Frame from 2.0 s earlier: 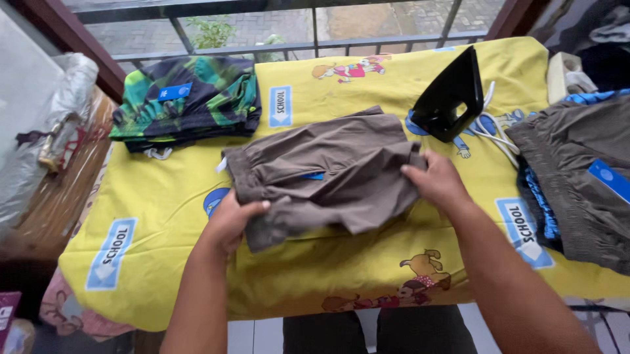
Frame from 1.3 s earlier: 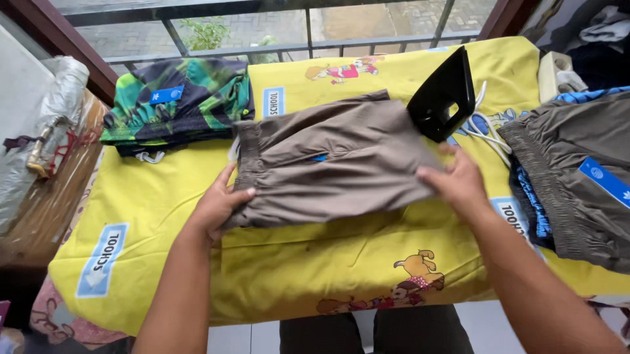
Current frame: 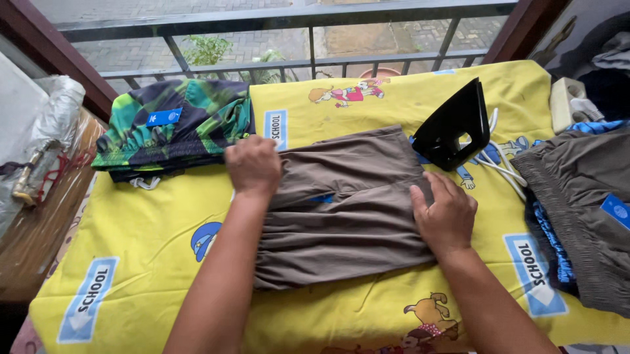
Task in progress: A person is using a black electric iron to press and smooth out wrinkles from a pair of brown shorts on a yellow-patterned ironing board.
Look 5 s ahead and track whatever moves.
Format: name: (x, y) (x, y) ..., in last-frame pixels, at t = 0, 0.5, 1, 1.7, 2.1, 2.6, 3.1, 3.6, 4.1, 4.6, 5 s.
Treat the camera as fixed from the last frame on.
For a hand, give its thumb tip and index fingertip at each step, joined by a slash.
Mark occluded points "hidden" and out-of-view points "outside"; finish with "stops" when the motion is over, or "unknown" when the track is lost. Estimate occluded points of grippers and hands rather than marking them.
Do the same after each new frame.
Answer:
black electric iron: (455, 128) (455, 128) (455, 128) (455, 128) (455, 128) (428, 188) (409, 169) (427, 187) (404, 147) (439, 192) (427, 213)
left hand: (272, 149)/(273, 149) (337, 140)/(335, 141) (376, 163)/(381, 153) (366, 211)/(347, 165) (373, 241)/(347, 186) (373, 243)/(346, 186) (372, 244)/(344, 186) (388, 203)/(361, 158) (386, 205)/(360, 159) (385, 203)/(360, 159) (380, 196)/(360, 159)
right hand: (412, 189)/(424, 174) (424, 184)/(429, 169) (392, 195)/(399, 180) (392, 231)/(408, 194) (452, 163)/(489, 146) (412, 160)/(432, 160) (392, 138)/(416, 136) (413, 157)/(440, 155) (389, 118)/(414, 116) (421, 159)/(451, 161) (409, 188)/(433, 187)

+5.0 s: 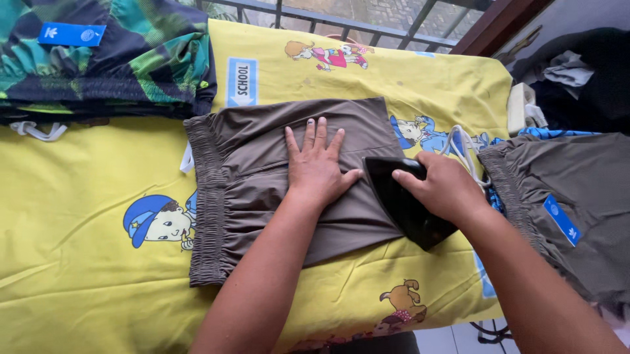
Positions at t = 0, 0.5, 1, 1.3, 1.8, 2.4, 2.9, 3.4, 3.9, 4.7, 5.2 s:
black electric iron: (408, 199) (404, 201) (387, 175) (372, 143) (355, 130) (319, 134) (266, 132) (269, 129) (362, 114) (401, 194) (391, 193)
left hand: (359, 176)/(340, 133) (349, 165)/(339, 134) (344, 171)/(317, 122) (346, 172)/(307, 121) (243, 127)/(238, 119) (231, 117)/(221, 101) (140, 104)/(123, 86) (197, 94)/(193, 80) (318, 150)/(302, 121) (316, 149)/(300, 118) (306, 168)/(287, 129)
right hand: (396, 172)/(415, 173) (392, 182)/(406, 178) (373, 145)/(393, 145) (358, 121)/(379, 115) (341, 114)/(357, 102) (304, 134)/(313, 109) (251, 139)/(259, 110) (241, 136)/(255, 111) (340, 104)/(360, 92) (390, 164)/(415, 164) (383, 182)/(394, 166)

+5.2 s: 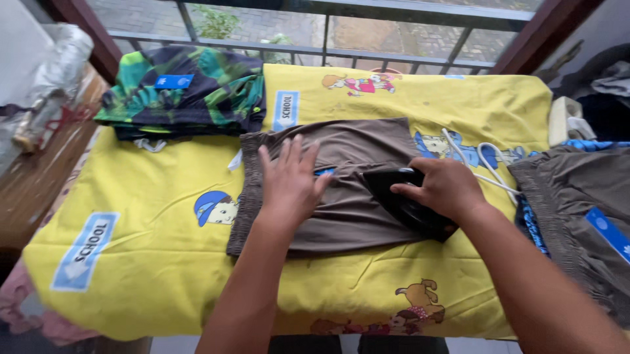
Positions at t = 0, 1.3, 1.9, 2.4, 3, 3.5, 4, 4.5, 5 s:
black electric iron: (408, 200) (302, 238) (277, 225) (345, 221) (381, 219) (375, 201) (357, 182) (353, 177) (421, 198)
left hand: (329, 176)/(315, 144) (215, 223)/(213, 188) (235, 231)/(216, 193) (300, 241)/(276, 203) (351, 232)/(321, 187) (353, 232)/(321, 189) (352, 234)/(319, 187) (346, 225)/(317, 184) (346, 224)/(317, 188)
right hand: (398, 188)/(411, 176) (295, 249)/(300, 220) (251, 223)/(271, 202) (319, 215)/(339, 200) (356, 208)/(382, 199) (361, 188)/(385, 178) (338, 166)/(359, 155) (328, 167)/(350, 156) (407, 172)/(432, 169)

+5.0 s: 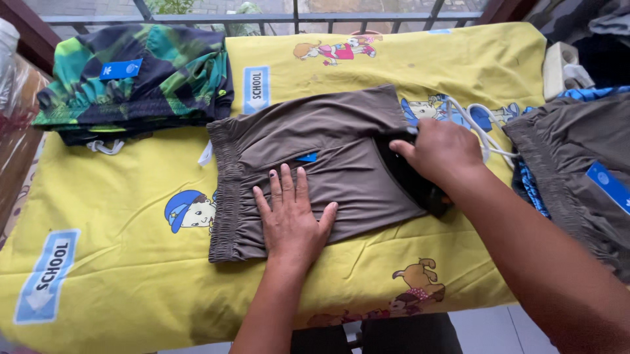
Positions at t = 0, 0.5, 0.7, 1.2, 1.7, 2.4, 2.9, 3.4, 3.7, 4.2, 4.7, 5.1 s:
brown shorts: (315, 172) (315, 172) (315, 172) (315, 172) (315, 172) (307, 171) (314, 173) (302, 167) (300, 173) (313, 177) stops
black electric iron: (413, 170) (426, 167) (427, 181) (399, 198) (455, 184) (476, 170) (491, 159) (432, 194) (409, 175) (403, 150) (414, 172) (418, 187)
left hand: (336, 207)/(300, 172) (335, 207)/(301, 172) (335, 206)/(300, 172) (328, 199)/(300, 169) (364, 219)/(353, 188) (370, 182)/(375, 180) (378, 183)/(379, 178) (305, 151)/(307, 147) (290, 153)/(291, 150) (398, 254)/(376, 207) (356, 236)/(344, 212) (367, 260)/(353, 221)
right hand: (397, 144)/(423, 138) (410, 135)/(438, 133) (402, 167)/(420, 154) (378, 190)/(401, 175) (441, 152)/(471, 152) (476, 136)/(489, 142) (504, 127)/(505, 139) (419, 156)/(435, 169) (396, 141)/(415, 140) (385, 116)/(412, 115) (404, 147)/(424, 140) (413, 188)/(414, 169)

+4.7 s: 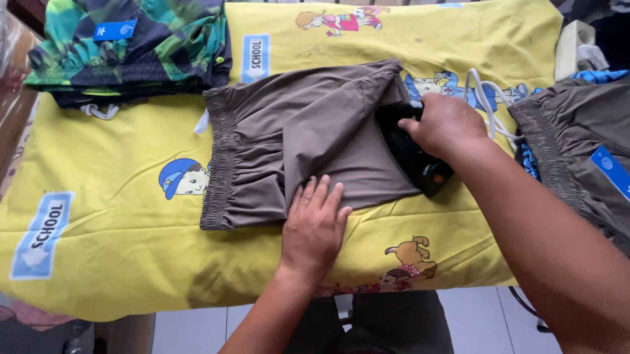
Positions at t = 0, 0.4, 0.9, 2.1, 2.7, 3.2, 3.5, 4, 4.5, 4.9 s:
black electric iron: (413, 148) (416, 162) (370, 159) (313, 187) (280, 203) (316, 197) (393, 179) (408, 138) (408, 106) (413, 142)
left hand: (351, 209)/(340, 185) (360, 232)/(349, 194) (336, 218)/(311, 184) (279, 223)/(239, 178) (199, 240)/(167, 207) (311, 240)/(278, 189) (396, 233)/(365, 176) (400, 240)/(381, 189) (400, 240)/(381, 188) (393, 236)/(379, 187)
right hand: (405, 121)/(426, 116) (411, 163)/(413, 143) (363, 166)/(375, 143) (303, 204)/(320, 176) (276, 221)/(284, 192) (290, 205)/(302, 191) (369, 174)/(398, 157) (385, 108)/(417, 101) (393, 67)/(418, 60) (402, 107)/(426, 102)

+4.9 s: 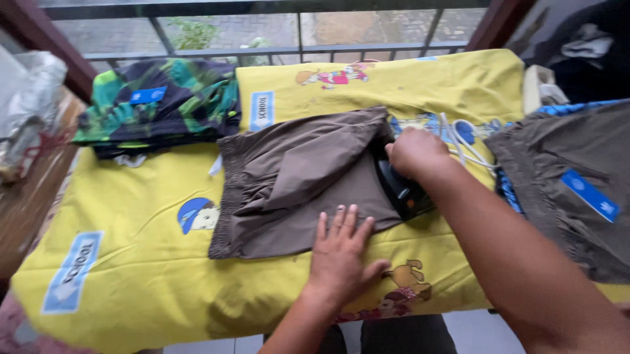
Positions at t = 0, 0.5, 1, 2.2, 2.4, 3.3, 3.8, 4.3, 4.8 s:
brown shorts: (310, 184) (301, 181) (318, 179) (308, 183) (314, 181) (319, 193) (314, 190) (321, 193) (317, 197)
black electric iron: (401, 177) (396, 179) (397, 177) (393, 173) (391, 174) (382, 159) (379, 157) (376, 147) (339, 150)
left hand: (388, 264)/(372, 219) (305, 167)/(277, 144) (319, 213)/(316, 218) (360, 144)/(345, 131) (331, 133)/(321, 140) (272, 141)/(270, 130) (248, 129)/(250, 132) (244, 147)/(225, 142) (223, 154)/(224, 143)
right hand: (387, 147)/(409, 141) (386, 146)/(406, 145) (387, 146)/(405, 144) (379, 141)/(398, 139) (379, 142)/(397, 139) (364, 136)/(381, 129) (364, 135)/(379, 128) (363, 138)/(374, 126) (326, 148)/(340, 133)

